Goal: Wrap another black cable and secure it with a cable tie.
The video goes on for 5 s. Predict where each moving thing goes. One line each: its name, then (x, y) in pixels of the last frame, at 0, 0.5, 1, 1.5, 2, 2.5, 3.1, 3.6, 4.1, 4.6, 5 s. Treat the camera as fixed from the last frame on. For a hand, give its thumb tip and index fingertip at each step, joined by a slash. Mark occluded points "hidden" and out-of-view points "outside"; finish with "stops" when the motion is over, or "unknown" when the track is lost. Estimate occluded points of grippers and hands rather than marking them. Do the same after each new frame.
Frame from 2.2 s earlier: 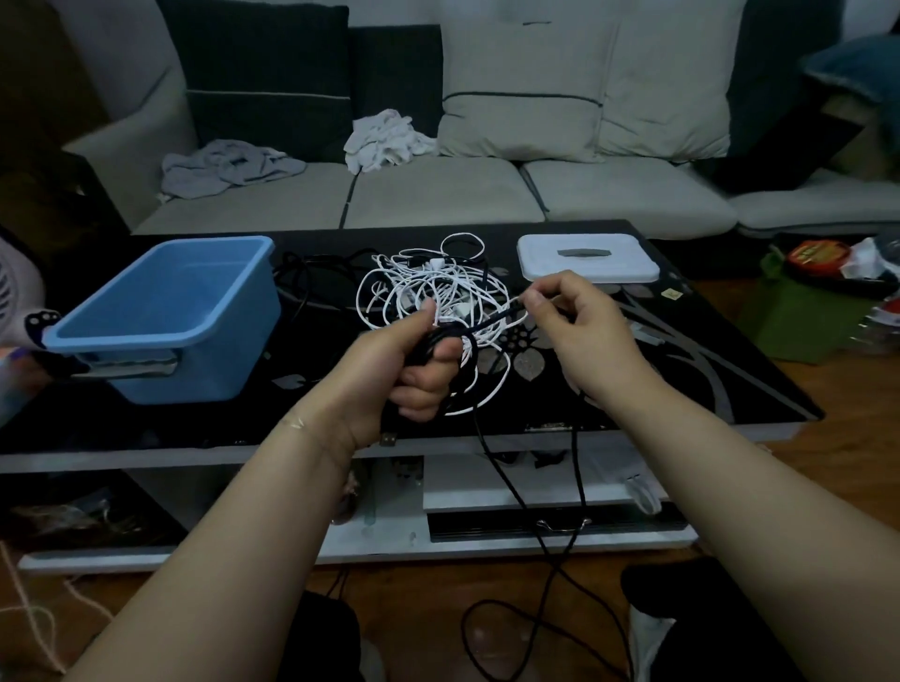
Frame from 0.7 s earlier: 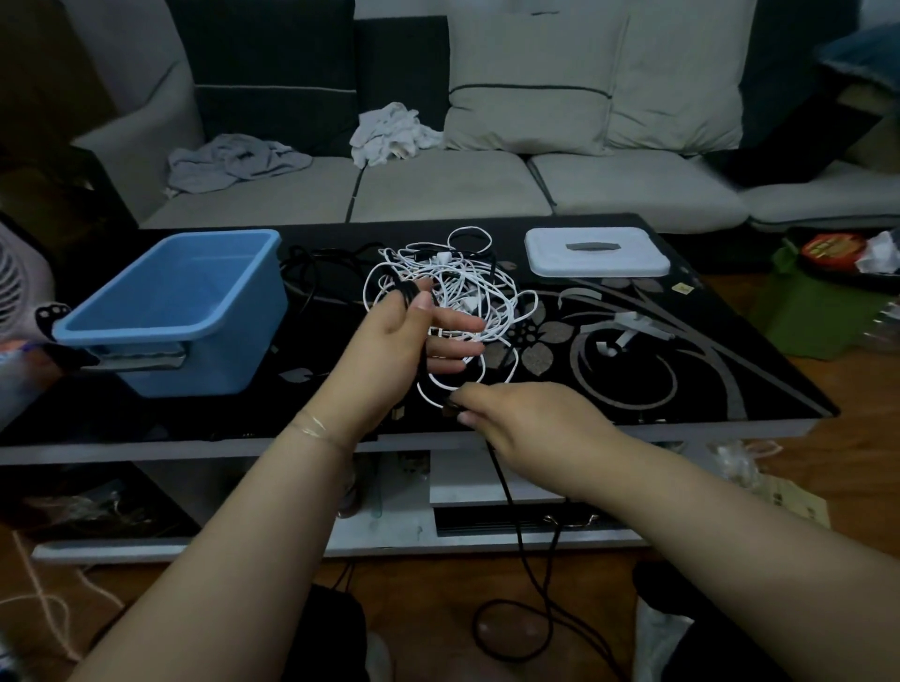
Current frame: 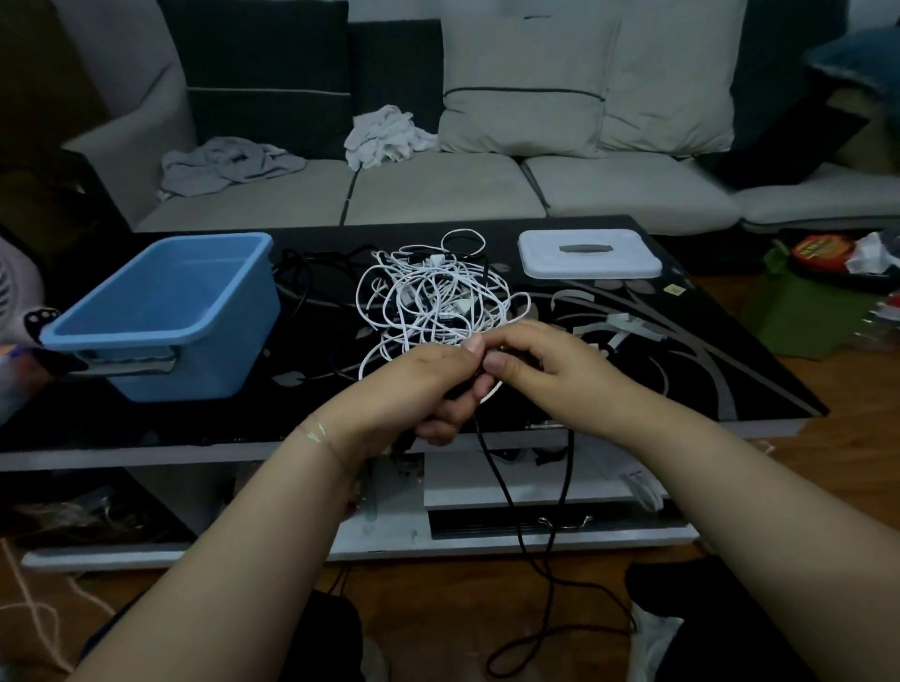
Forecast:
black USB cable: (471, 382) (488, 399) (462, 355) (406, 361) (447, 346) (467, 405) (480, 389) (491, 423) (492, 396) (423, 362) (410, 309)
left hand: (485, 330)/(485, 393) (474, 308)/(484, 375) (426, 289)/(479, 297) (395, 283)/(414, 280) (473, 334)/(476, 341) (477, 335)/(467, 402) (483, 325)/(491, 391) (489, 321)/(470, 397) (474, 310)/(525, 352) (392, 286)/(444, 286) (423, 292)/(449, 297)
right hand: (474, 355)/(464, 348) (492, 321)/(487, 373) (478, 351)/(471, 388) (450, 412)/(440, 380) (434, 410)/(442, 380) (440, 421)/(459, 428) (477, 337)/(478, 350) (487, 344)/(493, 385) (496, 296)/(476, 367) (437, 406)/(426, 382) (441, 442)/(423, 435)

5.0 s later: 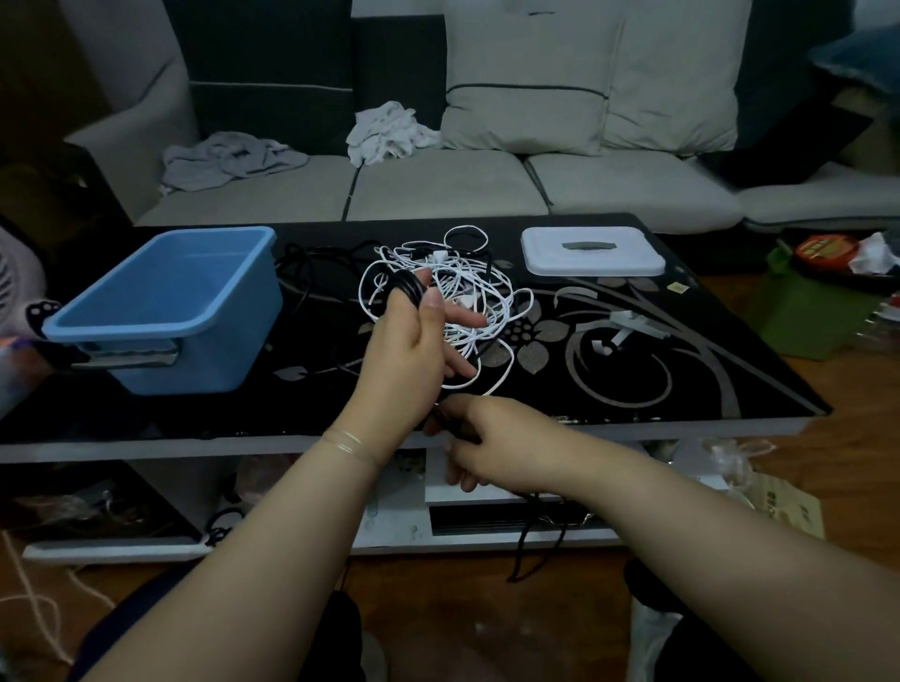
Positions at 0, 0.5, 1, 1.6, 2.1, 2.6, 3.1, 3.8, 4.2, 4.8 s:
black USB cable: (415, 302) (494, 398) (491, 371) (407, 331) (427, 366) (483, 386) (466, 362) (425, 363) (455, 329) (507, 400)
left hand: (428, 285)/(454, 291) (494, 347)/(474, 400) (513, 350)/(528, 394) (372, 278)/(428, 268) (417, 286)/(447, 328) (520, 386)/(464, 423) (422, 277)/(499, 319) (388, 266)/(433, 277) (498, 342)/(458, 336) (533, 381)/(531, 409)
right hand: (444, 436)/(426, 429) (464, 398)/(525, 394) (508, 341)/(528, 364) (467, 431)/(448, 391) (442, 428)/(450, 421) (478, 389)/(497, 377) (497, 371)/(500, 383) (461, 445)/(465, 419) (459, 425)/(464, 412) (498, 375)/(535, 369)

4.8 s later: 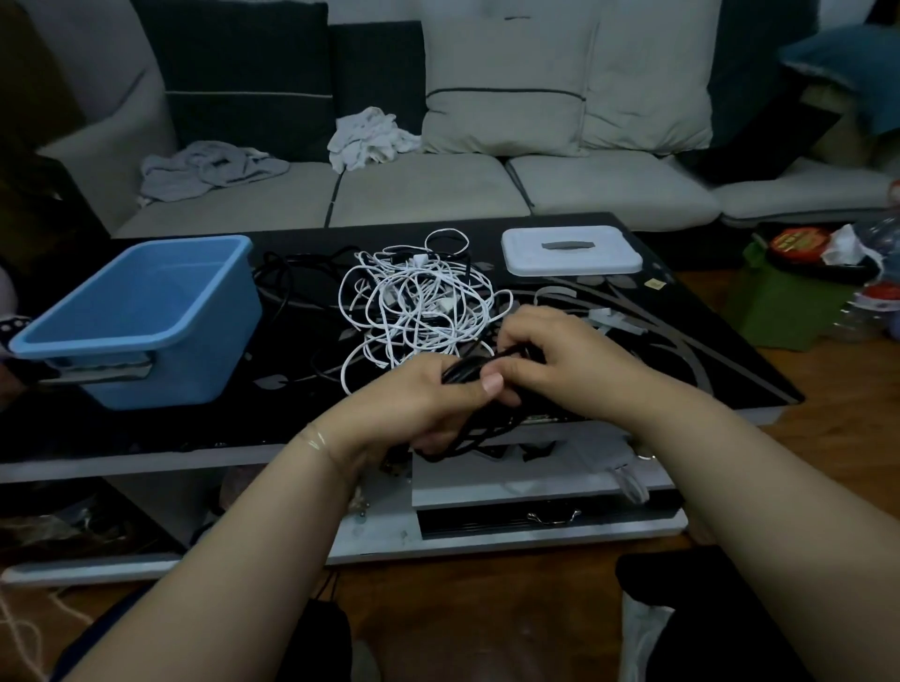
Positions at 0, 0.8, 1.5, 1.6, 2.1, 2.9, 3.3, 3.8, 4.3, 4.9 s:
black USB cable: (481, 401) (394, 325) (447, 352) (455, 351) (470, 356) (460, 347) (399, 336) (412, 302) (441, 368) (445, 374)
left hand: (505, 381)/(506, 408) (329, 266)/(388, 268) (432, 288)/(478, 333) (455, 302)/(483, 342) (487, 321)/(463, 356) (418, 269)/(492, 294) (366, 266)/(421, 268) (458, 313)/(440, 299) (467, 315)/(454, 375) (451, 316)/(481, 365)
right hand: (470, 375)/(507, 368) (508, 317)/(497, 339) (531, 327)/(510, 305) (575, 267)/(544, 257) (536, 302)/(520, 325) (498, 314)/(499, 342) (448, 414)/(439, 397) (421, 450)/(410, 409) (483, 316)/(489, 319) (488, 311)/(503, 329)

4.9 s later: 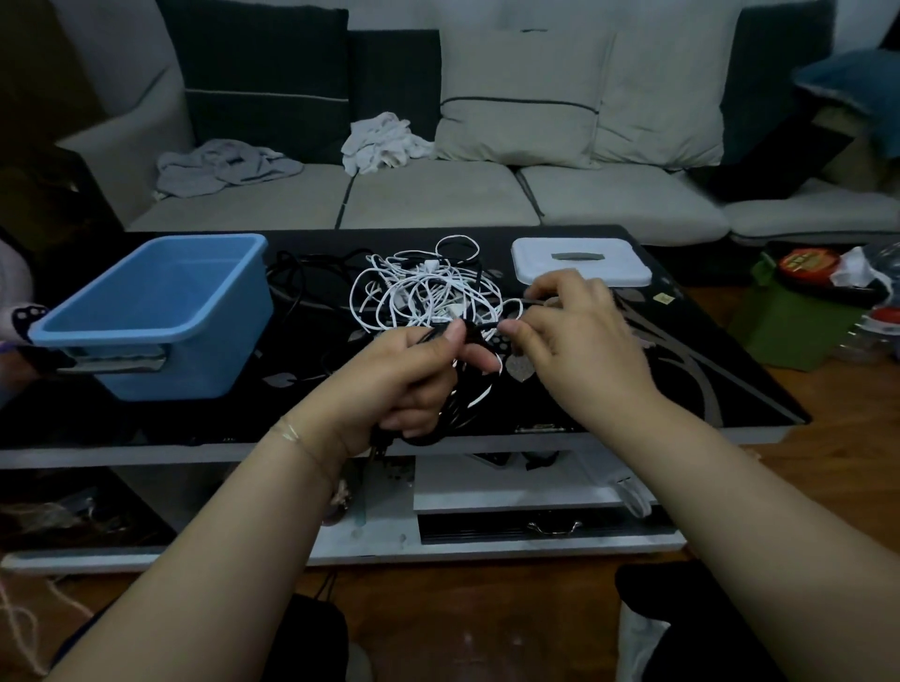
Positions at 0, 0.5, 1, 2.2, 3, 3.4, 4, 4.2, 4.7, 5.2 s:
black USB cable: (457, 380) (450, 367) (414, 336) (416, 349) (441, 390) (451, 397) (471, 386) (437, 344) (363, 353) (401, 336)
left hand: (467, 323)/(494, 372) (446, 300)/(494, 341) (346, 254)/(410, 281) (446, 335)/(421, 367) (436, 309)/(447, 378) (442, 297)/(468, 381) (440, 294)/(534, 352) (374, 259)/(473, 281) (363, 257)/(406, 271) (452, 331)/(417, 333)
right hand: (501, 319)/(515, 337) (484, 314)/(463, 349) (452, 345)/(452, 362) (422, 389)/(444, 387) (460, 302)/(466, 345) (479, 304)/(487, 353) (488, 287)/(474, 336) (472, 314)/(449, 342) (400, 416)/(390, 391) (408, 402)/(417, 395)

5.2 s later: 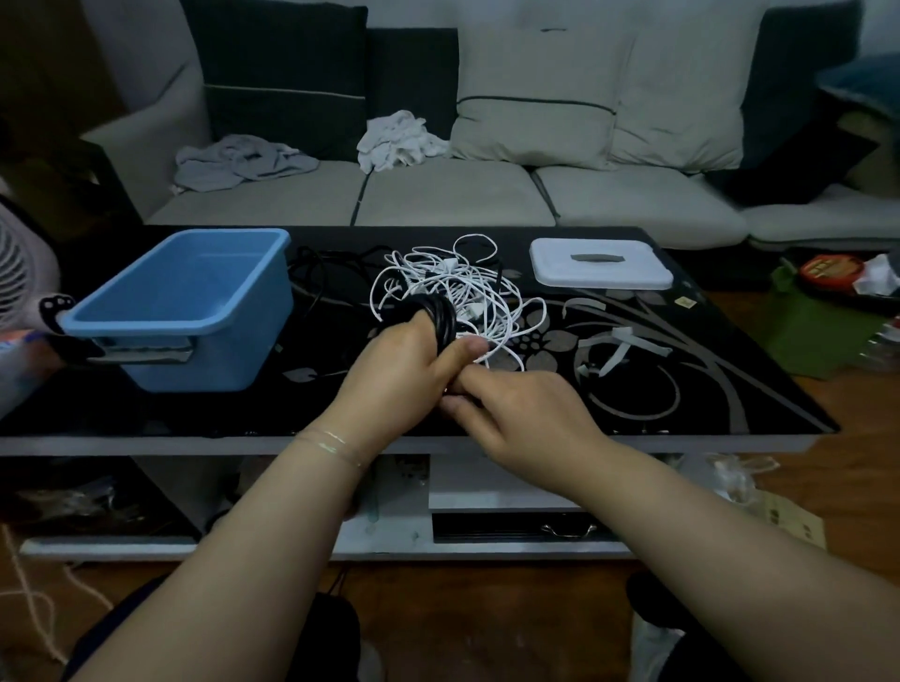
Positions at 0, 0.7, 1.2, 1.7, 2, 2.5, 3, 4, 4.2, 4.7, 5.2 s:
black USB cable: (433, 335) (486, 380) (497, 395) (494, 389) (479, 369) (482, 374) (469, 360) (449, 350) (452, 345) (466, 326) (450, 335)
left hand: (488, 330)/(446, 331) (492, 319)/(475, 398) (503, 293)/(512, 385) (484, 305)/(514, 382) (432, 275)/(459, 359) (515, 340)/(539, 351) (522, 342)/(522, 328) (381, 266)/(436, 300) (390, 272)/(444, 305) (439, 274)/(452, 298) (414, 261)/(439, 321)
right hand: (443, 401)/(448, 394) (484, 345)/(489, 324) (519, 310)/(506, 363) (527, 299)/(502, 362) (510, 312)/(510, 348) (518, 325)/(503, 361) (491, 356)/(477, 371) (454, 380)/(455, 352) (453, 380)/(462, 364) (474, 361)/(496, 300) (503, 377)/(490, 364)

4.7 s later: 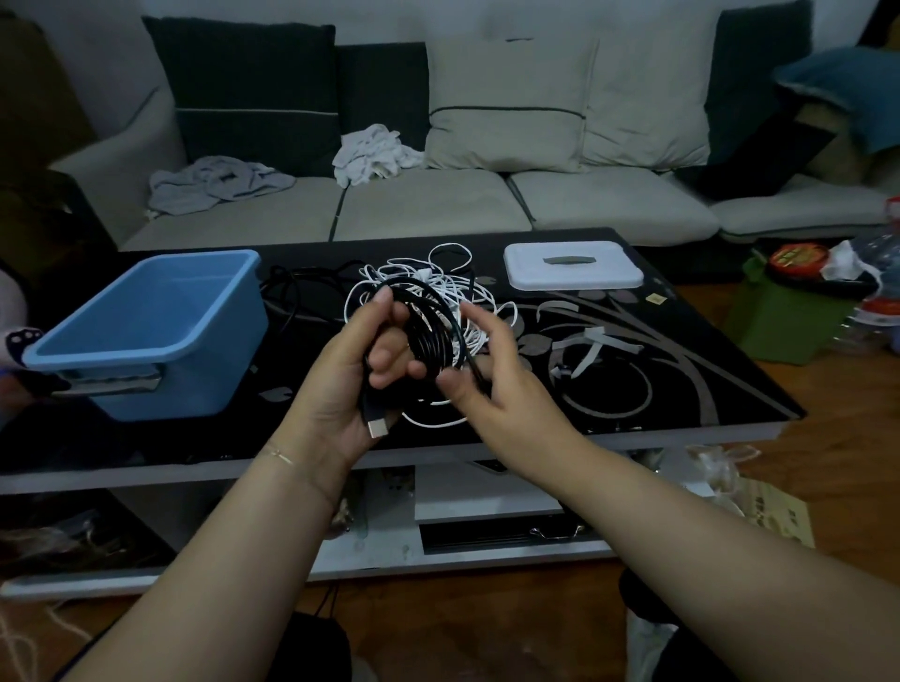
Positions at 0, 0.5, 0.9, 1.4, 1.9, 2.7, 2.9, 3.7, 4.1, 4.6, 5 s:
black USB cable: (422, 337) (411, 347) (435, 366) (470, 439) (468, 426) (469, 411) (476, 413) (470, 410) stops
light gray cable tie: (589, 357) (589, 357) (589, 357) (589, 357) (589, 357) (589, 357) (583, 367) (555, 357) (580, 339) (579, 342) (582, 303)
left hand: (390, 288)/(405, 312) (367, 277)/(396, 335) (468, 337)/(449, 386) (458, 334)/(507, 398) (454, 317)/(506, 368) (458, 333)/(458, 381) (459, 338)/(467, 379) (454, 340)/(464, 380) stops
right hand: (432, 371)/(453, 310) (468, 384)/(457, 372) (426, 428)/(460, 414) (431, 414)/(450, 348) (450, 346)/(477, 365) (592, 348)/(574, 327) (584, 372)/(571, 358) (550, 350)/(561, 356) (592, 344)/(573, 334) (597, 343)/(581, 339) (576, 297)/(575, 310)

